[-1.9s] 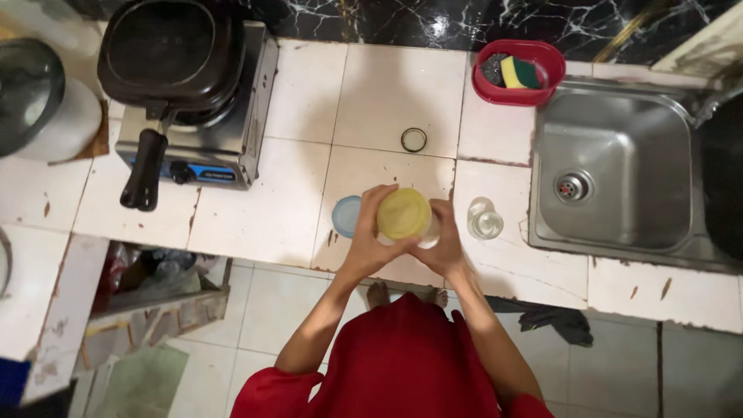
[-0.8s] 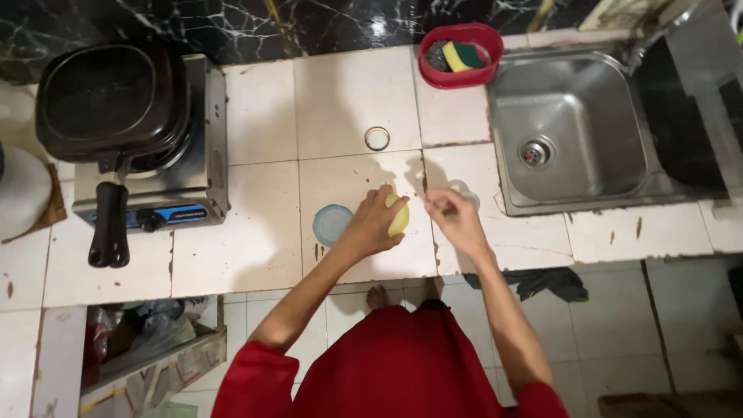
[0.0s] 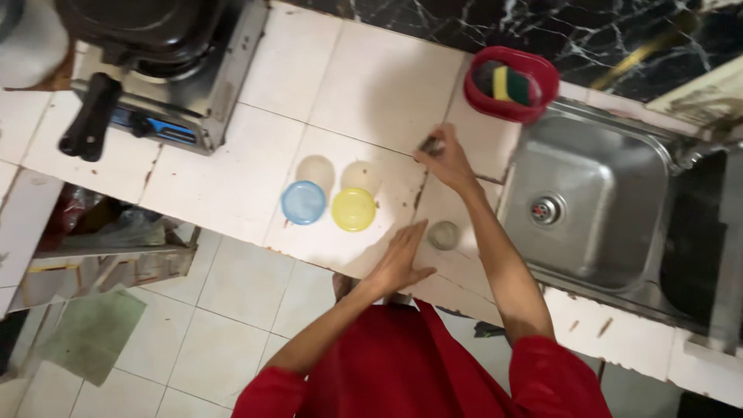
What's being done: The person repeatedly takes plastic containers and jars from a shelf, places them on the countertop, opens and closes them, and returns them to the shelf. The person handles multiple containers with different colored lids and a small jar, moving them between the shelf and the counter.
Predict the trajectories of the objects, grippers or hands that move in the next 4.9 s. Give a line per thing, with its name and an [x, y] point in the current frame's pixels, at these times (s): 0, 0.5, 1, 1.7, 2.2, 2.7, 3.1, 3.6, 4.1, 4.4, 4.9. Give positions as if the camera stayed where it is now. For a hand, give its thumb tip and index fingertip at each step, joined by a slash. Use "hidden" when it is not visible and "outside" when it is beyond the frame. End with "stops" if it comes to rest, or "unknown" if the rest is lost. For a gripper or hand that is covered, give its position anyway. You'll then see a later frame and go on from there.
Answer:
medium plastic container with yellow lid: [354, 208] [354, 208] [354, 208] [354, 208] [354, 208] [349, 246] outside outside outside outside hidden
medium plastic container with blue lid: [304, 202] [304, 202] [304, 202] [304, 202] [304, 202] [286, 237] [414, 385] outside outside outside hidden
small glass jar: [442, 235] [467, 246] [489, 270] [429, 248] [379, 279] stops
black jar lid: [432, 145] [507, 232] [522, 264] [429, 246] [381, 278] stops
left hand: [434, 270]/[426, 222] [467, 268]/[463, 228] [473, 270]/[484, 263] [384, 266]/[373, 239] [303, 251]/[262, 206] [304, 251]/[276, 207] [395, 369]/[411, 317] outside outside outside unknown
right hand: [418, 155]/[430, 138] [483, 245]/[483, 230] [486, 257]/[462, 242] [419, 251]/[429, 221] [369, 267]/[403, 234] [333, 262]/[375, 234] outside outside outside outside unknown

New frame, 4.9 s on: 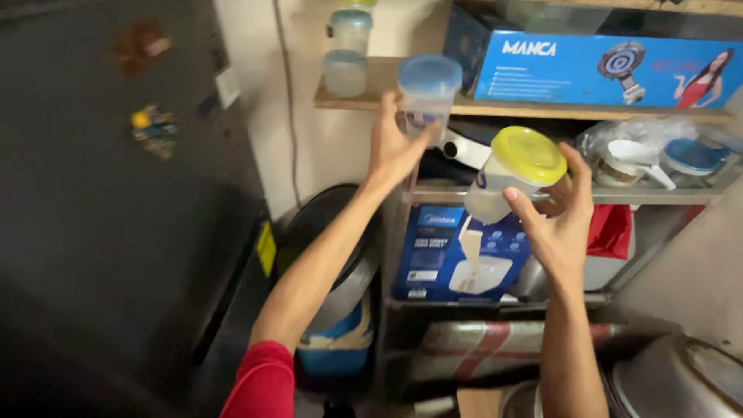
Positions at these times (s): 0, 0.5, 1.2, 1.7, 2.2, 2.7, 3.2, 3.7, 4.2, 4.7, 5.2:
medium plastic container with yellow lid: [514, 173] [516, 121] [467, 15] [447, 32] [350, 117] stops
medium plastic container with blue lid: [427, 96] outside [305, 124] stops
left hand: [439, 124]/[409, 90] [455, 34]/[428, 5] [439, 55]/[424, 27] [400, 118]/[398, 94] [330, 230]/[324, 210] outside unknown
right hand: [507, 193]/[560, 146] [519, 162]/[567, 118] [471, 41]/[514, 4] [440, 44]/[482, 10] [395, 136]/[410, 104] outside unknown

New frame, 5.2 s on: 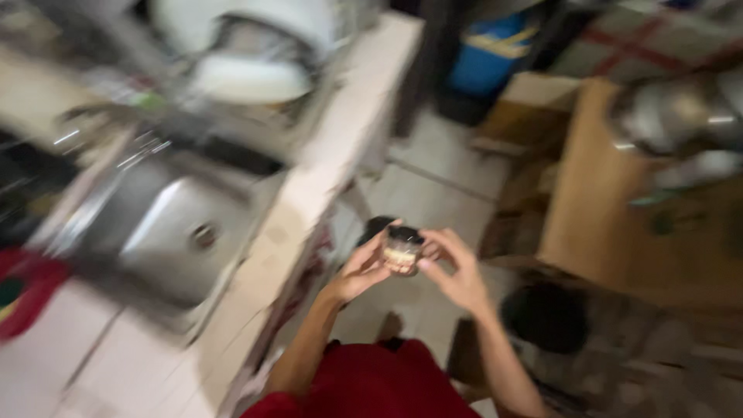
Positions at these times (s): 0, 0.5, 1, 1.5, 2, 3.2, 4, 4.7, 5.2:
small glass jar: [402, 252] [617, 90] outside outside hidden outside stops
black jar lid: [404, 236] [633, 71] outside outside outside outside stops
short clear plastic container: outside outside outside outside outside outside outside [424, 205] [299, 378]
small light blue lid: outside outside outside outside outside outside outside [423, 201] [291, 404]
tall clear plastic container: outside outside outside outside outside outside outside [429, 102] [276, 286]
light blue lid: outside outside outside outside outside outside outside [411, 90] [247, 289]
left hand: [391, 271]/[398, 223] [577, 120]/[595, 78] outside outside outside outside outside [420, 233]/[376, 239] [317, 364]/[284, 403]
right hand: [421, 265]/[420, 235] [606, 132]/[627, 94] outside outside outside outside outside [397, 81]/[357, 115] [267, 260]/[229, 263]

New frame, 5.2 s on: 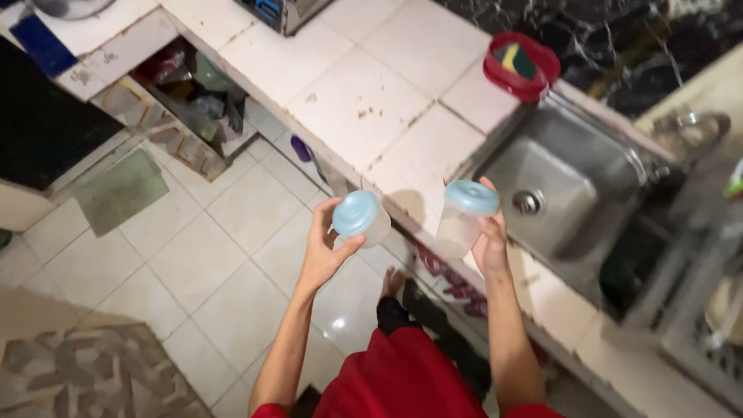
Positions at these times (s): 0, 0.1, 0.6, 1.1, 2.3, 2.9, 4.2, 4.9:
short clear plastic container: [366, 223] [359, 189] [389, 121] [394, 125] hidden hidden hidden hidden
small light blue lid: [354, 212] [348, 178] [390, 113] [396, 117] hidden hidden hidden hidden
tall clear plastic container: [462, 224] [449, 196] [431, 140] [428, 138] hidden hidden hidden hidden
light blue lid: [471, 196] [457, 167] [432, 129] [431, 128] hidden hidden hidden hidden
left hand: [363, 239]/[340, 200] [357, 198]/[334, 159] [383, 123]/[386, 76] [387, 129]/[393, 76] outside outside unknown
right hand: [480, 218]/[482, 180] [458, 178]/[473, 152] [414, 140]/[451, 115] [410, 141]/[459, 120] outside outside unknown

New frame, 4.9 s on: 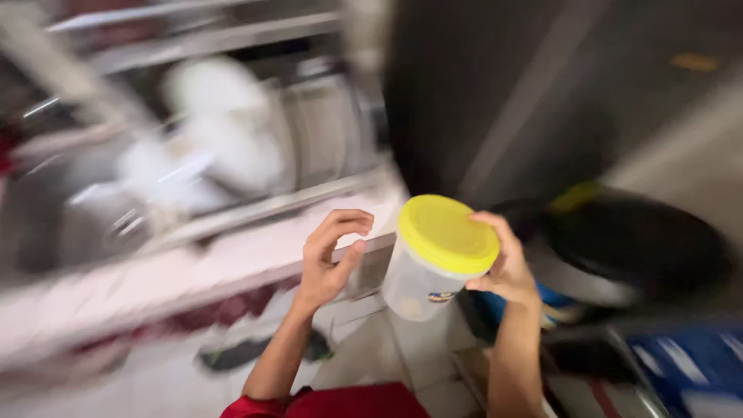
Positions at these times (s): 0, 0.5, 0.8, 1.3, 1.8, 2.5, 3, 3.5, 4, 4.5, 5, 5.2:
large clear plastic container: [428, 269] [163, 338] [30, 374] outside outside outside outside outside outside stops
large yellow lid: [448, 233] [214, 289] [125, 313] outside outside outside outside outside outside outside stops
left hand: [365, 243]/[367, 230] [68, 403]/[60, 389] outside outside outside outside outside outside outside outside outside outside
right hand: [465, 285]/[472, 216] [198, 333]/[167, 281] [58, 370]/[21, 316] outside outside outside outside outside outside outside outside outside

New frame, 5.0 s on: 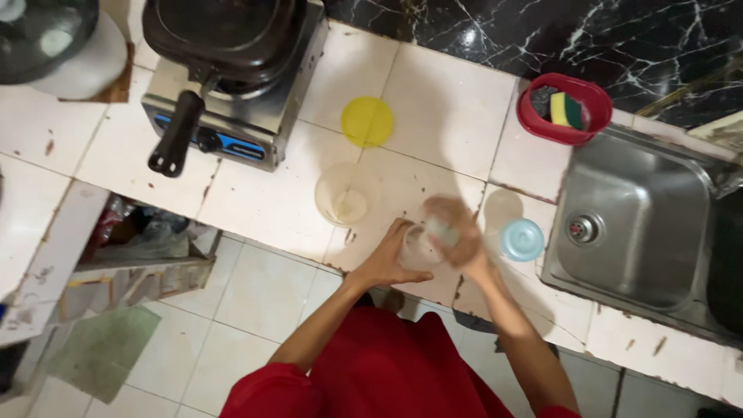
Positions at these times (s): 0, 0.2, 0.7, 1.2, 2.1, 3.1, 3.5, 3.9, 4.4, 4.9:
short clear plastic container: [420, 246] [417, 243] [424, 238] [431, 233] [415, 216] stops
small light blue lid: [442, 230] [451, 166] [435, 142] [427, 144] stops
tall clear plastic container: [513, 242] [513, 242] [513, 242] [513, 242] [515, 254] [504, 265] stops
light blue lid: [521, 240] [521, 240] [521, 240] [521, 240] [528, 252] [547, 250] [527, 238] [530, 178] [507, 171] [507, 171]
left hand: [425, 276]/[415, 224] [416, 268]/[408, 223] [404, 266]/[410, 229] [423, 250]/[427, 218] [554, 299]/[569, 273] [600, 288]/[599, 253] [537, 228]/[546, 211] [478, 254]/[475, 229] [457, 270]/[457, 249] [449, 287]/[457, 279]
right hand: [429, 234]/[427, 210] [433, 168]/[450, 151] [420, 152]/[430, 149] [427, 171]/[429, 159] [521, 286]/[542, 240] [536, 317]/[578, 269] [544, 279]/[555, 268] [539, 196]/[539, 189] [551, 219]/[556, 207] [466, 311]/[468, 301]

